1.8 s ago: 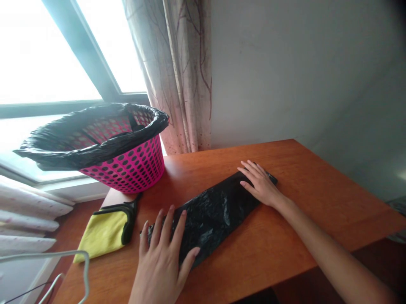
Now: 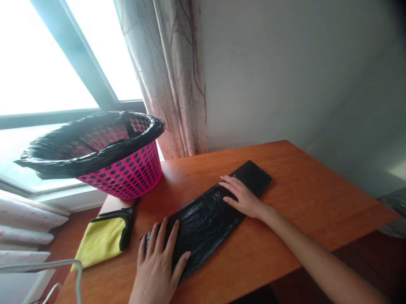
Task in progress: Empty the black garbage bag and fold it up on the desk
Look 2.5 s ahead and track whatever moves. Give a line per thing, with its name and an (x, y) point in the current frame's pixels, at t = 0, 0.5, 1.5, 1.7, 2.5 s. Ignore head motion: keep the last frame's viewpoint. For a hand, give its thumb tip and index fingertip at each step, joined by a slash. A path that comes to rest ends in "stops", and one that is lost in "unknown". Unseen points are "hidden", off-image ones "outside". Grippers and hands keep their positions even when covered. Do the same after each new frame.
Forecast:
black garbage bag: (209, 216) (214, 210) (208, 233) (200, 215) (198, 222)
left hand: (182, 250)/(177, 223) (213, 232)/(221, 219) (217, 203)/(215, 189) (189, 224)/(197, 210) (218, 231)/(213, 210)
right hand: (226, 197)/(220, 183) (257, 169)/(260, 173) (214, 182)/(201, 180) (210, 238)/(198, 233) (204, 197)/(201, 185)

